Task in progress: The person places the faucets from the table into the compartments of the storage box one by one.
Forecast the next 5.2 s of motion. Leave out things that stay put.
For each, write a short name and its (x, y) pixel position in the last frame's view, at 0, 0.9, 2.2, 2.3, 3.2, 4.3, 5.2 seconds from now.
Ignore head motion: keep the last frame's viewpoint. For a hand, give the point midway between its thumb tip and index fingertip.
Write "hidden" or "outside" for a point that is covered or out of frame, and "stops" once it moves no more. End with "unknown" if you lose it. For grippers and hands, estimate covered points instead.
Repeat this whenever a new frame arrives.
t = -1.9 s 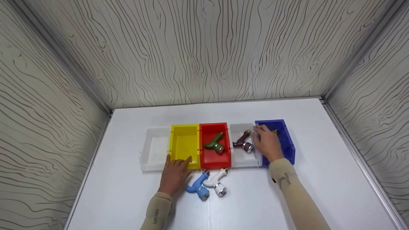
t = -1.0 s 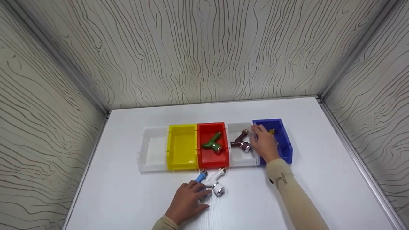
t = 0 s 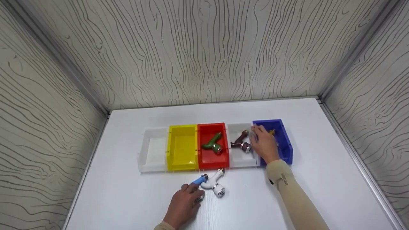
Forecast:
light blue faucet: (197, 183) (196, 189) (186, 157) (185, 154) (183, 141) (186, 139) (187, 142)
left hand: (207, 203) (200, 198) (192, 168) (190, 166) (189, 151) stops

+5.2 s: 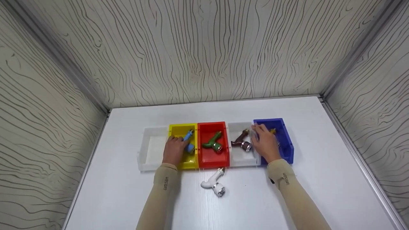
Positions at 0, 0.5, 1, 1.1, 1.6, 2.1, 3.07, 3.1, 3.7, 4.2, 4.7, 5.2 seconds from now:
white faucet: (213, 182) (213, 182) (213, 182) (213, 182) (213, 182) (213, 182) (216, 181) (216, 181) (216, 183) (213, 174) (200, 161) (184, 147)
left hand: (191, 148) (190, 149) (191, 151) (190, 151) (190, 151) (193, 151) (222, 193) (222, 193) (218, 192) (216, 184) (203, 171) (187, 158)

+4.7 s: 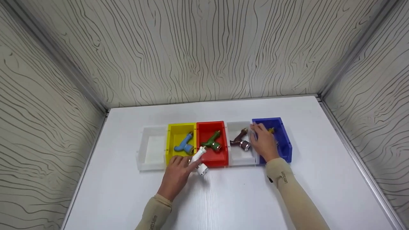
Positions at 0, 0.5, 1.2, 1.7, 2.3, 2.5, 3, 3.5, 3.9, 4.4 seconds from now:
white faucet: (199, 160) (183, 147) (161, 138) (158, 134) (157, 140) (157, 140) (159, 142) stops
left hand: (202, 170) (186, 157) (165, 147) (162, 144) (159, 148) (160, 149) (162, 150) stops

